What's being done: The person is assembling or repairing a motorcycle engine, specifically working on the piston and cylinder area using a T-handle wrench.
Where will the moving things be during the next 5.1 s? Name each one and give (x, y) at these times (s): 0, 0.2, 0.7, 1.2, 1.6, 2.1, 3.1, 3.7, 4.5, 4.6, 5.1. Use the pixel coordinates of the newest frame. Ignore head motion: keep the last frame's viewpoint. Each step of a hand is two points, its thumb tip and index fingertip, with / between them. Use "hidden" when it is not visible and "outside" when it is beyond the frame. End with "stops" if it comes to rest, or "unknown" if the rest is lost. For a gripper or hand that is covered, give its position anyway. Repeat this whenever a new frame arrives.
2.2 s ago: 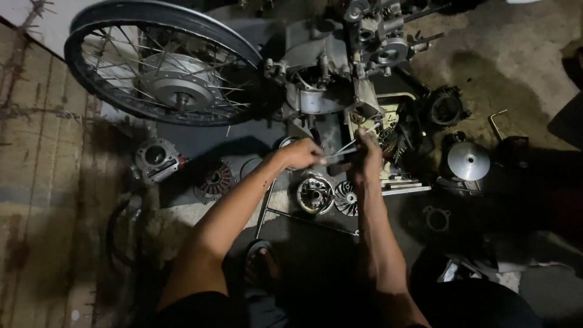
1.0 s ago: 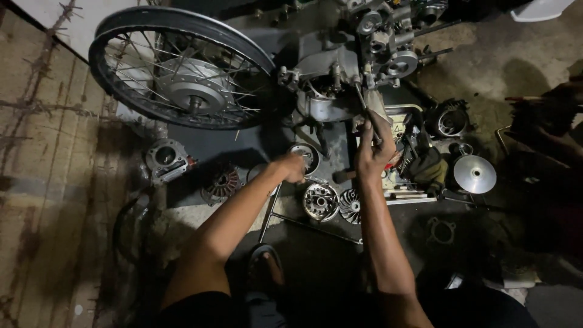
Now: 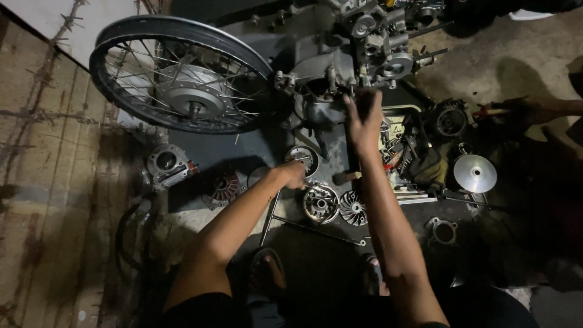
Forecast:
long steel bolt: hidden hidden (314, 171) (308, 132) (301, 116) (300, 111) (295, 97) (295, 97) hidden hidden hidden
left hand: (304, 188)/(299, 185) (302, 188)/(298, 184) (310, 170)/(302, 169) (312, 114)/(304, 124) (308, 111)/(304, 109) (308, 108)/(303, 108) (283, 101)/(288, 112) (289, 111)/(292, 113) (298, 125)/(297, 122) (299, 127)/(299, 125) (300, 129)/(298, 128)
right hand: (346, 97)/(357, 92) (345, 94)/(353, 98) (323, 176)/(319, 178) (306, 144)/(307, 140) (303, 128)/(300, 127) (300, 121)/(298, 130) (301, 101)/(306, 94) (300, 100)/(298, 106) (324, 174)/(318, 168) (323, 184)/(322, 177) (323, 196)/(324, 175)

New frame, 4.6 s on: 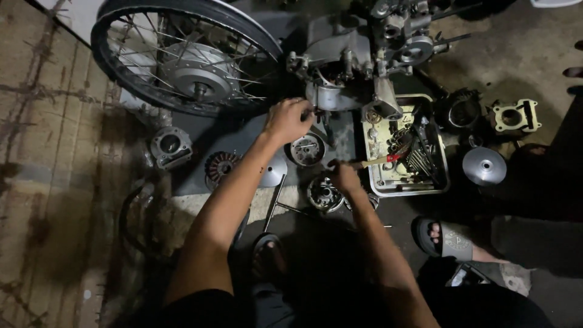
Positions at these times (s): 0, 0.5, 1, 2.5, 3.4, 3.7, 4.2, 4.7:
right hand: (330, 173)/(329, 167) (328, 186)/(330, 164) (341, 166)/(345, 166) (318, 96)/(324, 96) (317, 84)/(321, 82) (316, 81)/(320, 82) (320, 83)/(323, 82) (326, 131)/(324, 125)

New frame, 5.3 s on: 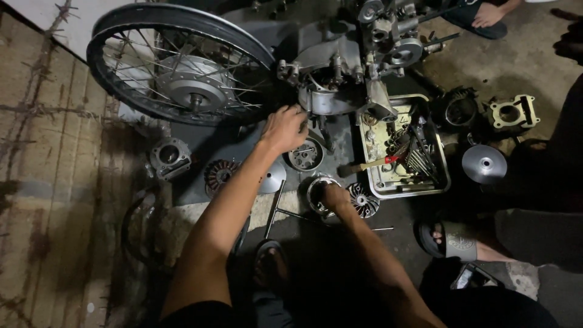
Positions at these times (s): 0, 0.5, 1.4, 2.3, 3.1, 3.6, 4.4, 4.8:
right hand: (325, 198)/(329, 193) (326, 195)/(330, 188) (322, 215)/(324, 202) (348, 195)/(348, 194) (341, 185)/(341, 183) (319, 90)/(322, 87) (328, 67)/(332, 65) (330, 70)/(333, 70)

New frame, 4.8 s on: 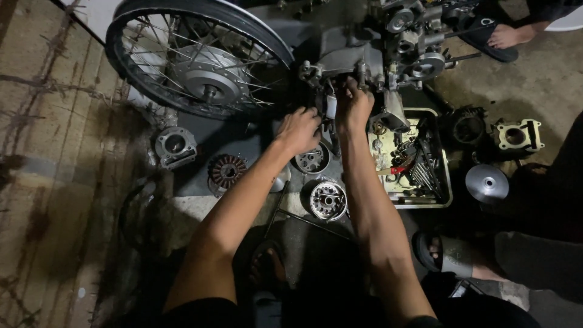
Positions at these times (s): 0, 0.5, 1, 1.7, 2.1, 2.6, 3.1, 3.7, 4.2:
T-handle socket wrench: (319, 225) (319, 225) (319, 225) (319, 225) (319, 225) (319, 225) (317, 223) (321, 221) (360, 184)
left hand: (319, 132)/(314, 127) (314, 136)/(312, 128) (313, 137)/(311, 128) (312, 136)/(312, 127) (320, 132)/(317, 125) (319, 131)/(314, 127) (321, 123)/(316, 122) (338, 149)/(331, 147) (370, 172)/(356, 172)
right hand: (351, 75)/(353, 75) (355, 77)/(357, 79) (358, 81)/(353, 81) (354, 75)/(345, 80) (344, 74)/(339, 72) (303, 211)/(308, 211) (304, 219)/(304, 222) (301, 223)/(302, 222) (335, 207)/(340, 213)

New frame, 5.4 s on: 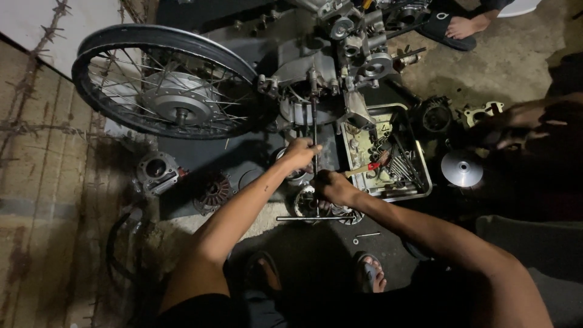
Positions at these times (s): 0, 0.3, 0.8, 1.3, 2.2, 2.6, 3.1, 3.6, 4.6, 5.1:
left hand: (321, 146)/(314, 147) (321, 146)/(312, 145) (322, 144)/(313, 144) (323, 145)/(313, 144) (329, 148)/(306, 139) (322, 147)/(311, 141) (327, 151)/(319, 150) (328, 156)/(314, 149) (323, 146)/(311, 141) (327, 146)/(312, 144)
right hand: (313, 184)/(313, 185) (314, 181)/(314, 182) (319, 180)/(314, 184) (318, 184)/(314, 183) (311, 177)/(311, 170) stops

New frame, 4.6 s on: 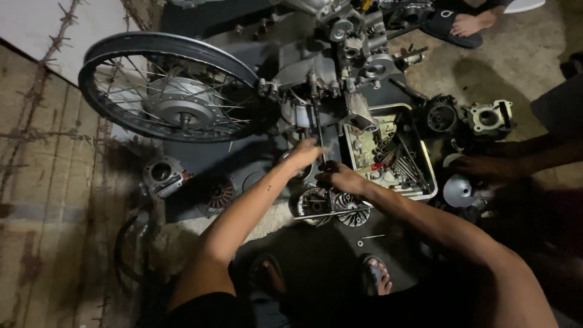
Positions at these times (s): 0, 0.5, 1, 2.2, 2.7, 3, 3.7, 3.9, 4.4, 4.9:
T-handle socket wrench: (322, 157) (320, 155) (321, 156) (316, 158) (302, 169) (298, 164) (298, 166) (297, 168) (298, 165) (302, 165)
left hand: (326, 147)/(314, 142) (330, 147)/(315, 145) (327, 149)/(314, 141) (323, 148)/(312, 143) (302, 149)/(294, 147) (300, 146)/(290, 143) (304, 154)/(293, 150) (304, 157)/(292, 153) (307, 158)/(294, 151) (304, 156)/(297, 149)
right hand: (316, 178)/(319, 171) (313, 175)/(315, 172) (314, 176)/(314, 174) (311, 173)/(311, 174) (298, 190)/(299, 187) (293, 182)/(296, 180) (291, 186)/(293, 179) (288, 190)/(293, 183) (292, 187)/(293, 180) (292, 185)/(292, 179)

